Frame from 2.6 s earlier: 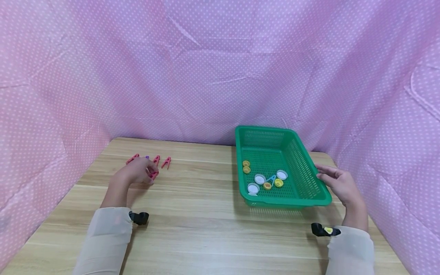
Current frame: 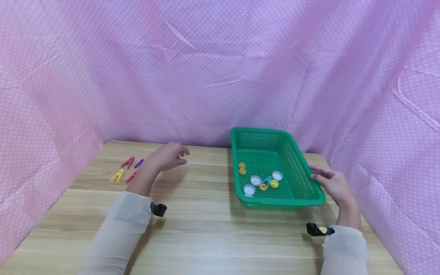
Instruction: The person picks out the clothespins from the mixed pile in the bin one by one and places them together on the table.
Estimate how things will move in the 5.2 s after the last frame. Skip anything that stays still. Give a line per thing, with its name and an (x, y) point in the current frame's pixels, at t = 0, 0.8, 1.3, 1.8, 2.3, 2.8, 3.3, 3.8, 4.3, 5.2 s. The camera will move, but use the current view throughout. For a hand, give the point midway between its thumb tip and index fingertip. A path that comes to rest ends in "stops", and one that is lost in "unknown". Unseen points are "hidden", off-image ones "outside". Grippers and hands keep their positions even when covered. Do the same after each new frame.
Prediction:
light blue clothespin: (267, 180) (267, 180) (267, 180) (267, 180) (267, 180) (267, 181) (268, 181) (269, 181) (269, 180) (270, 171)
left hand: (185, 159) (228, 156) (251, 165) (265, 174) (272, 182) (272, 186) (272, 189) (270, 190) (270, 184) (274, 175)

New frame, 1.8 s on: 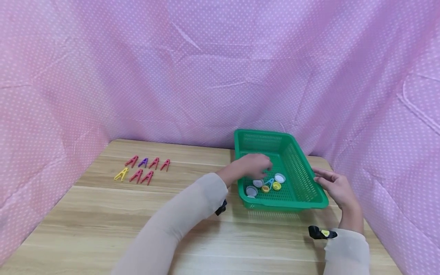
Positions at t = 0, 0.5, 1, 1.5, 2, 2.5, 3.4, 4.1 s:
light blue clothespin: (270, 183) (270, 183) (270, 183) (271, 183) (272, 183) (272, 181) (274, 173) (268, 166)
left hand: (268, 175) (274, 184) (274, 188) (275, 190) (273, 191) (273, 186) (277, 177) (267, 169)

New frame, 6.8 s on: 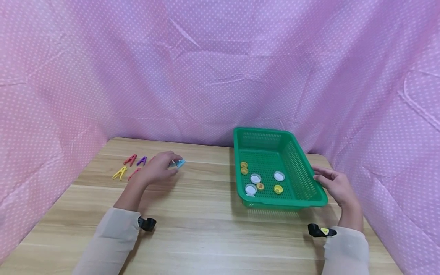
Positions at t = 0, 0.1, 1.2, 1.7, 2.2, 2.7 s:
light blue clothespin: (179, 164) (175, 163) (162, 172) stops
left hand: (176, 166) (172, 165) (161, 175) stops

